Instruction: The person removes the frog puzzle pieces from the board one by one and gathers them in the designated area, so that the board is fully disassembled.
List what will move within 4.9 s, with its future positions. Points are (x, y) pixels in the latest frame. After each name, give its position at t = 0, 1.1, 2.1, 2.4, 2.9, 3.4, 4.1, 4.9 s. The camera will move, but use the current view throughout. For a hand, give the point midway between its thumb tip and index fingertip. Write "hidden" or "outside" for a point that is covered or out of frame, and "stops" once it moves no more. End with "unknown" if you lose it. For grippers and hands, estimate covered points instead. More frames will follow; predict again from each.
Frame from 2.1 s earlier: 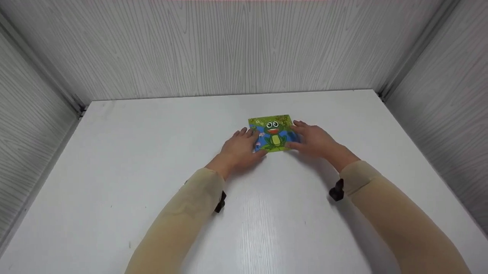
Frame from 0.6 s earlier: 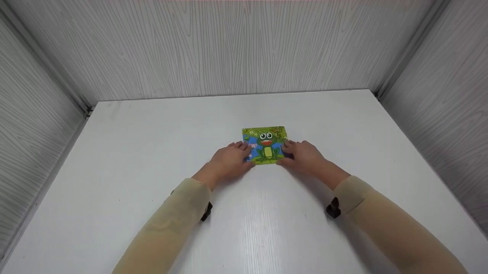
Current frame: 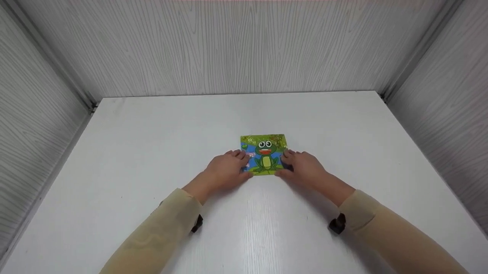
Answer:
frog puzzle board: (265, 155) (259, 175) (258, 181) stops
green corner puzzle piece: (278, 142) (273, 160) (272, 164) stops
frog eyes puzzle piece: (265, 142) (259, 161) (259, 166) stops
green and blue puzzle piece: (250, 143) (244, 162) hidden hidden hidden hidden hidden hidden
left hand: (248, 162) (241, 184) (253, 175) (263, 159) (268, 159) (269, 161) stops
right hand: (276, 161) (274, 184) (273, 189) stops

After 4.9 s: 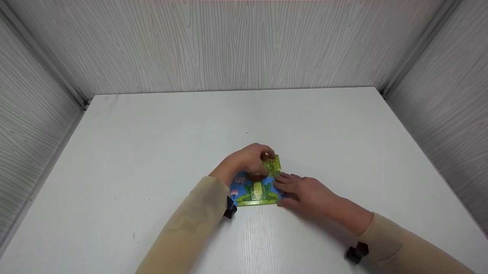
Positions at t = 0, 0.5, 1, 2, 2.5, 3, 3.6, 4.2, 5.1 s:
green corner puzzle piece: (271, 163) (270, 162) (269, 161) (235, 137) (205, 134) (209, 136) stops
left hand: (268, 162) (269, 162) (268, 158) (231, 134) (202, 131) (205, 133) (205, 134) (205, 135) (207, 126)

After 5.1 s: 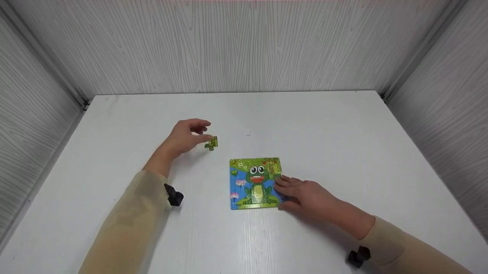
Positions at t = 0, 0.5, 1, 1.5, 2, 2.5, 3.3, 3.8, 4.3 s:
left hand: (208, 128) (241, 138) (254, 158) (255, 165) stops
right hand: (273, 192) (273, 192) (273, 192) (273, 192) (266, 193) stops

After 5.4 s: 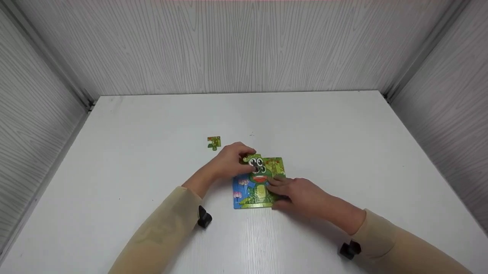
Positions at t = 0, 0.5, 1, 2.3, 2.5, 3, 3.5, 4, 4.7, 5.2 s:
frog eyes puzzle piece: (255, 161) (245, 149) (224, 140) (193, 137) (192, 138) (191, 141) (192, 142) stops
left hand: (252, 157) (242, 146) (221, 138) (190, 133) (188, 134) (188, 137) (188, 138) (189, 138) (188, 137) (195, 131)

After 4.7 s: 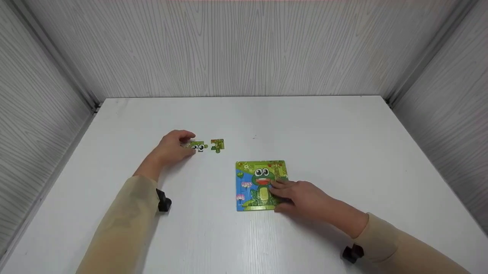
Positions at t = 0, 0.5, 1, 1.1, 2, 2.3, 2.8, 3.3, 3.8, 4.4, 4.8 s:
left hand: (192, 140) (199, 133) (229, 143) (233, 147) (247, 167) stops
right hand: (269, 196) (269, 196) (269, 196) (270, 196) (270, 196) (269, 196) (257, 192) (253, 198) stops

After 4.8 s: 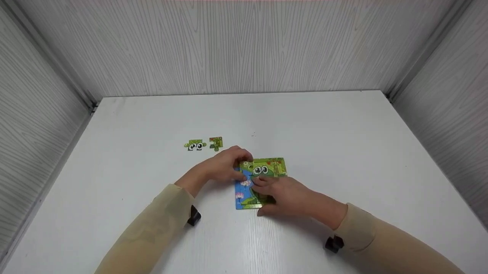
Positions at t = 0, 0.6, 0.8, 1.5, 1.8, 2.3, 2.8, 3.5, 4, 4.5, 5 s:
green and blue puzzle piece: (246, 167) (247, 168) (246, 168) (247, 170) (247, 170) (246, 166) (224, 152) (192, 143) (181, 142) (175, 144) (173, 145)
left hand: (246, 166) (246, 167) (244, 167) (245, 167) (244, 166) (242, 162) (221, 149) (186, 139) (175, 139) (170, 140) (169, 141)

